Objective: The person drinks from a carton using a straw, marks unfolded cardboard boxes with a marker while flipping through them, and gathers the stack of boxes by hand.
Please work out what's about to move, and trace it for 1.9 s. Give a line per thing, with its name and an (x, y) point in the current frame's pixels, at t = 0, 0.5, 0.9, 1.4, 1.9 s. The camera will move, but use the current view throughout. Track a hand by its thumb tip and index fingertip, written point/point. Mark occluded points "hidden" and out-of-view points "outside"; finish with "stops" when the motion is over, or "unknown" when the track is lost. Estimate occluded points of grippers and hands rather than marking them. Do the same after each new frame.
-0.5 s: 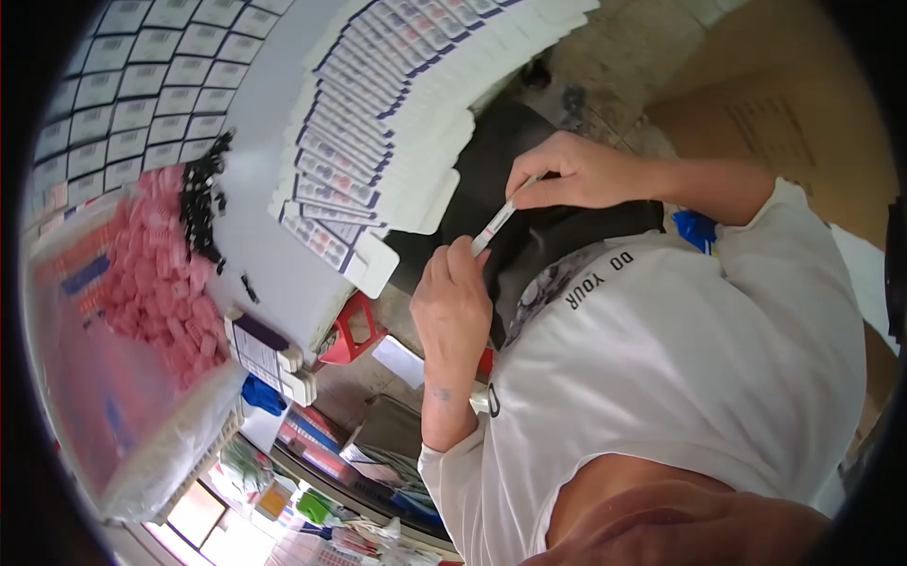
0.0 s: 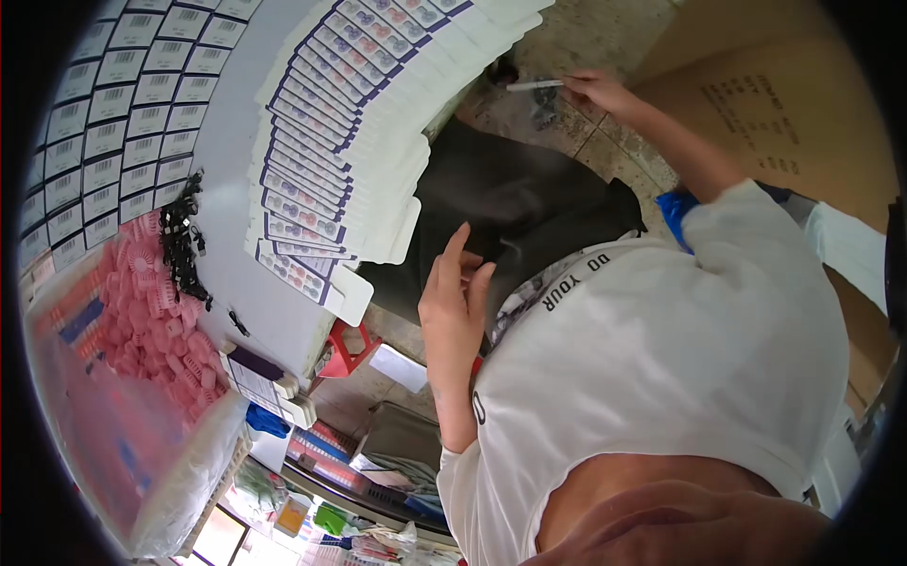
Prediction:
stack of flat white and purple cardboard boxes: (357, 130) (357, 130) (357, 130) (358, 121) (306, 192)
left hand: (485, 265)/(466, 229) (463, 282)/(447, 256) (283, 317)/(264, 311) (273, 284)/(274, 268) (294, 229)/(267, 222)
right hand: (560, 79)/(555, 85) (504, 76)/(505, 71) (585, 115)/(568, 118) outside (290, 187)/(258, 112)

